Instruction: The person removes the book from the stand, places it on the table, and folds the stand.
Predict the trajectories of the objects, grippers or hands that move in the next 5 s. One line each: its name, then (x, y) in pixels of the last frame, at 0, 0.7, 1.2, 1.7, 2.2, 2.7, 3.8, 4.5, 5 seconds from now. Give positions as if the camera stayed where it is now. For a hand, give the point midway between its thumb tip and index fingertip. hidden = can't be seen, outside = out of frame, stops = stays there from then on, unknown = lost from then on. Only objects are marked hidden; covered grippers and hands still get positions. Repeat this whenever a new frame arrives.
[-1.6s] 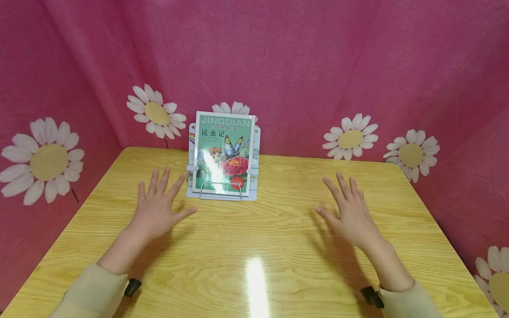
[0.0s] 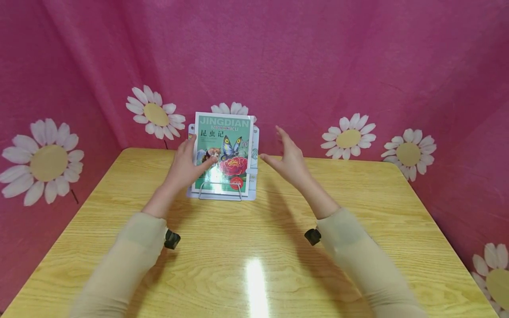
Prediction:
green illustrated book: (223, 154) (223, 153) (223, 153) (223, 154) (222, 153) (222, 151) (223, 140) (226, 127) (230, 117)
left hand: (211, 146) (206, 147) (205, 151) (206, 151) (205, 151) (203, 149) (204, 137) (205, 127) (206, 117)
right hand: (271, 141) (252, 155) (252, 156) (253, 156) (256, 157) (254, 154) (256, 143) (259, 132) (263, 125)

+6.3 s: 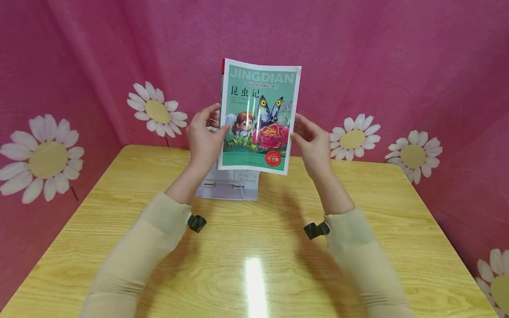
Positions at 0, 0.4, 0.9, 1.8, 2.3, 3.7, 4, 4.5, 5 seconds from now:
green illustrated book: (259, 117) (268, 125) (284, 142) (310, 170) (318, 182) (326, 198) (328, 199) stops
left hand: (229, 116) (237, 124) (248, 139) (276, 165) (287, 175) (298, 191) (299, 191) stops
right hand: (294, 124) (307, 130) (323, 145) (348, 171) (352, 181) (352, 192) stops

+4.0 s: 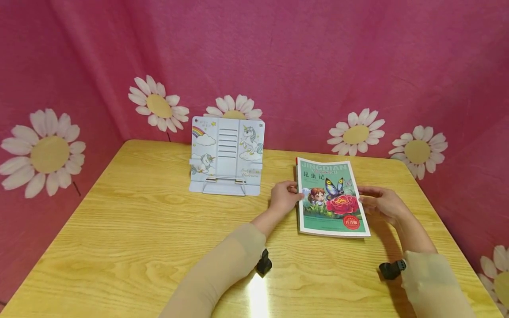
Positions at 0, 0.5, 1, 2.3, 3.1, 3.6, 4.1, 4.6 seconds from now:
left hand: (302, 187) (305, 187) (306, 187) (306, 195) (308, 184) (293, 175) (258, 170) (225, 168)
right hand: (356, 191) (356, 191) (357, 189) (357, 189) (346, 168) (327, 166) (306, 169) (285, 171)

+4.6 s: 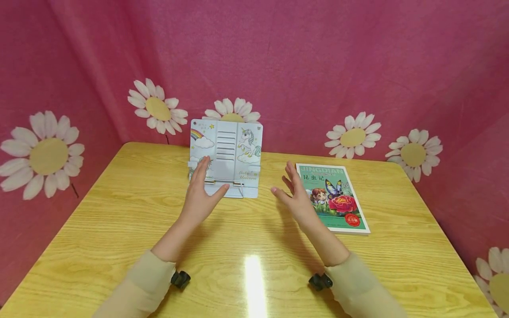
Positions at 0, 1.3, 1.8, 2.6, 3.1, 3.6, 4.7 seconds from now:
left hand: (224, 170) (199, 159) (197, 151) (201, 147) (201, 148) (201, 149) (203, 158)
right hand: (282, 173) (265, 167) (263, 161) (261, 153) stops

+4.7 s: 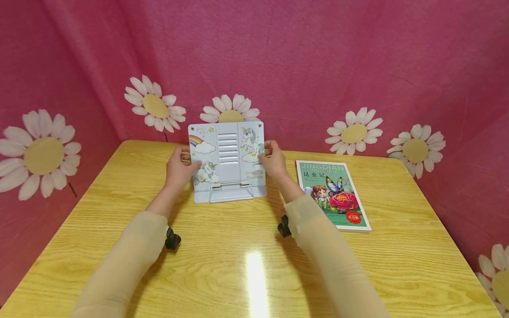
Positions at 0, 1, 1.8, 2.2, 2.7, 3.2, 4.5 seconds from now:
white unicorn book stand: (228, 161) (234, 166) (238, 170) (240, 171) (242, 174) (245, 176) (248, 179)
left hand: (202, 156) (205, 168) (211, 177) (214, 182) (219, 187) (225, 192) (230, 194)

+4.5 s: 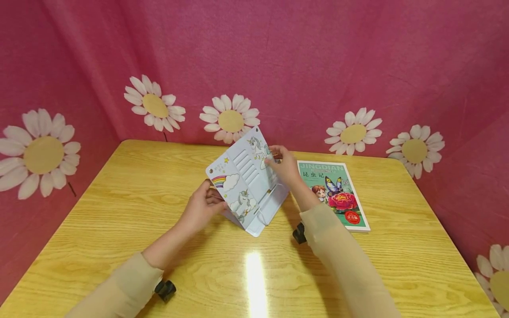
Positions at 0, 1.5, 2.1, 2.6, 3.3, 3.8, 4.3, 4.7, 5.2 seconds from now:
left hand: (229, 194) (224, 177) (225, 180) unknown
right hand: (270, 154) (263, 164) stops

